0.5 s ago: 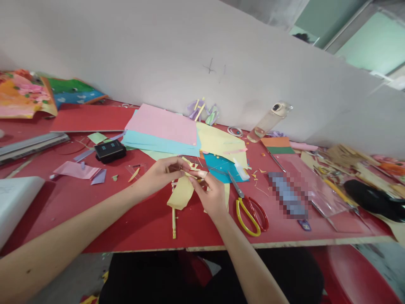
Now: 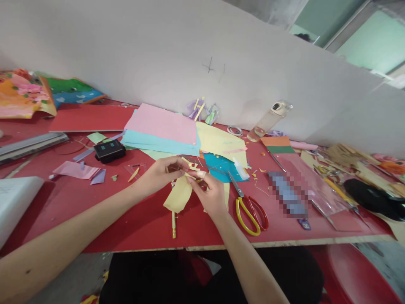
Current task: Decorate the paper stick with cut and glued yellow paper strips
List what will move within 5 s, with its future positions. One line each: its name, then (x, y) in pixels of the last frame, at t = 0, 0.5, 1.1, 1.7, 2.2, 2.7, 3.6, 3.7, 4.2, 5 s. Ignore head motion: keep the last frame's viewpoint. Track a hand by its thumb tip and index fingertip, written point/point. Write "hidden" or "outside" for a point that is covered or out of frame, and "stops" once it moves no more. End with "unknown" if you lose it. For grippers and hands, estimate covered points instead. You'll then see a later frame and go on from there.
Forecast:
thin yellow paper stick with strips: (189, 168) (188, 167) (181, 166) (177, 162) (178, 162) (177, 164) (181, 169) (181, 167) (176, 174) (171, 160)
small yellow paper piece: (178, 194) (181, 192) (193, 178) (198, 168) (209, 164) (201, 165) stops
larger yellow paper piece: (226, 193) (226, 193) (226, 193) (226, 193) (226, 193) (226, 193) (224, 194) (217, 198) (183, 210) (182, 181)
left hand: (187, 170)/(189, 170) (186, 166)/(189, 169) (182, 159)/(186, 162) (185, 167)/(183, 161) (181, 163)/(182, 161) (182, 163)/(184, 160) (187, 169)/(189, 165) (186, 169)/(189, 165) (193, 183)/(195, 171) (183, 165)/(181, 155)
right hand: (191, 179)/(188, 174) (192, 178)/(189, 173) (209, 167)/(208, 166) (210, 167)/(214, 162) (217, 164)/(221, 162) (224, 172)/(235, 160) (233, 184)/(239, 171) (227, 183)/(231, 170) (196, 183)/(193, 173) (216, 182)/(215, 185)

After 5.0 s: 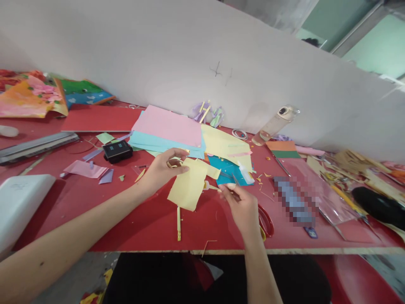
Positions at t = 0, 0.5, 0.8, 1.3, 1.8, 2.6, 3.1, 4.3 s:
thin yellow paper stick with strips: (177, 162) (182, 165) (184, 167) (189, 173) (189, 167) (185, 170) (182, 172) (184, 168)
larger yellow paper piece: (189, 184) (190, 192) (224, 176) (200, 189) (193, 195) (202, 181) (196, 184) (199, 190)
left hand: (189, 168)/(188, 157) (193, 170)/(193, 162) (190, 165)/(191, 162) (192, 163)/(197, 165) (189, 158)/(193, 162) (186, 164)/(185, 167) (187, 165)/(183, 169) (187, 168)/(187, 165)
right hand: (222, 186)/(220, 188) (211, 174)/(210, 175) (247, 168)/(247, 167) (211, 183)/(206, 181) (208, 176)/(203, 175) (199, 166)/(197, 167) (195, 171)/(195, 169) (197, 168)/(194, 169)

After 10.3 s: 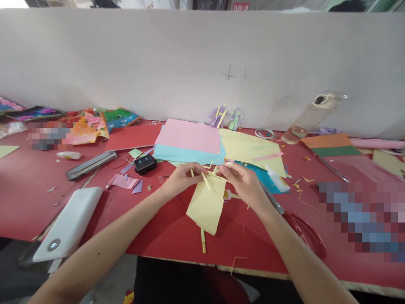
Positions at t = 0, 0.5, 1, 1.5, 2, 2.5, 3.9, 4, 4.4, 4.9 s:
right hand: (221, 170)/(217, 170) (214, 178)/(212, 178) (217, 178)/(213, 176) (215, 178)/(214, 178) (216, 178)/(214, 178) (217, 177)/(213, 175) (215, 179)/(213, 178) (214, 180)/(213, 178) (213, 181)/(211, 179) (216, 178)/(213, 177)

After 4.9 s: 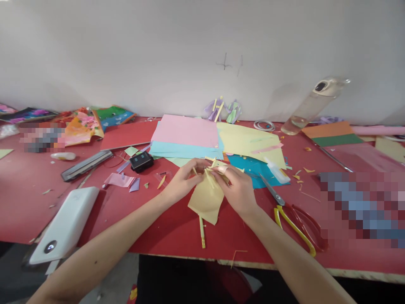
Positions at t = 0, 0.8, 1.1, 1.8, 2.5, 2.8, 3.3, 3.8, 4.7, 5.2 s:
left hand: (204, 176)/(211, 167) (202, 173)/(209, 163) (201, 170)/(208, 169) (207, 173)/(208, 166) (204, 167)/(203, 161) (205, 168)/(202, 160) (206, 170)/(203, 161) stops

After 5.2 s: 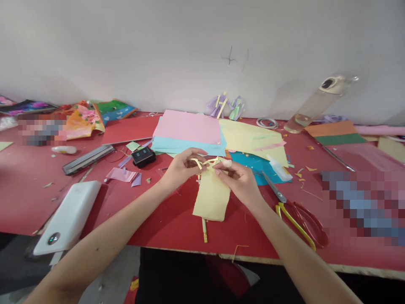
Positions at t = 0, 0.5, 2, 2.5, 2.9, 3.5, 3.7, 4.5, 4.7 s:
larger yellow paper piece: (212, 194) (210, 197) (248, 177) (241, 186) (242, 153) (239, 154) (240, 164) (235, 172) (233, 172)
left hand: (207, 167)/(207, 156) (205, 166)/(205, 154) (210, 167)/(208, 158) (210, 169)/(211, 165) (211, 169)/(211, 165) (209, 167)/(210, 165) stops
right hand: (217, 171)/(214, 169) (228, 175)/(211, 167) (227, 166)/(221, 167) (228, 172)/(224, 166) (229, 166)/(227, 161) (234, 166)/(230, 162) (233, 167)/(232, 160) (228, 176)/(222, 161) (227, 176)/(222, 157)

